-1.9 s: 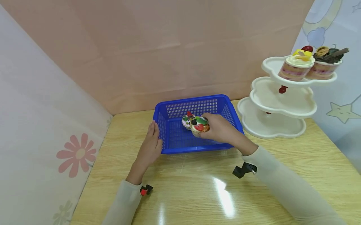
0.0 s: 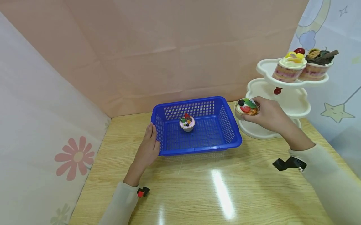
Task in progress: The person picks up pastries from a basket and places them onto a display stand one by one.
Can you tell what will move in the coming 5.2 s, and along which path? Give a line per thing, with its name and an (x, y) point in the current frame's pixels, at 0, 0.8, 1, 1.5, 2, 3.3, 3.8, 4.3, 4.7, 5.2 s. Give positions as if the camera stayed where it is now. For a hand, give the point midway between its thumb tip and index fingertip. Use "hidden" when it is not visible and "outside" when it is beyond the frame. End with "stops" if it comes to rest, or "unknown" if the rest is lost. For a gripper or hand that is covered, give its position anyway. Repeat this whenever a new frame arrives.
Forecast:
cream-frosted fruit cupcake: (246, 108) (262, 97) stops
right hand: (251, 110) (266, 98) (266, 96) (268, 93) (268, 92) (219, 124) (207, 121) (198, 117) (193, 116) (192, 118)

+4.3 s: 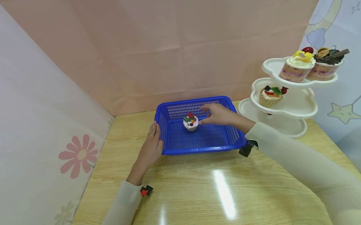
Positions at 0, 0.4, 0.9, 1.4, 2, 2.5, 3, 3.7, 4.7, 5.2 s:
pink-frosted fruit cupcake: (191, 122) (191, 122) (191, 122) (191, 123) (191, 122) (190, 124) (192, 117) (196, 111) (214, 110) (229, 112)
right hand: (203, 116) (197, 116) (196, 118) (195, 123) (195, 125) (195, 126) (195, 119) (200, 115) (217, 114) (233, 117)

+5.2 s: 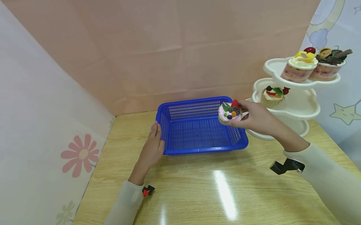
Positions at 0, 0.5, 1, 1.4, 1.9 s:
pink-frosted fruit cupcake: (231, 112) (257, 117) (290, 117) (304, 111) (313, 103)
right hand: (234, 117) (262, 119) (296, 122) (312, 114) (322, 105)

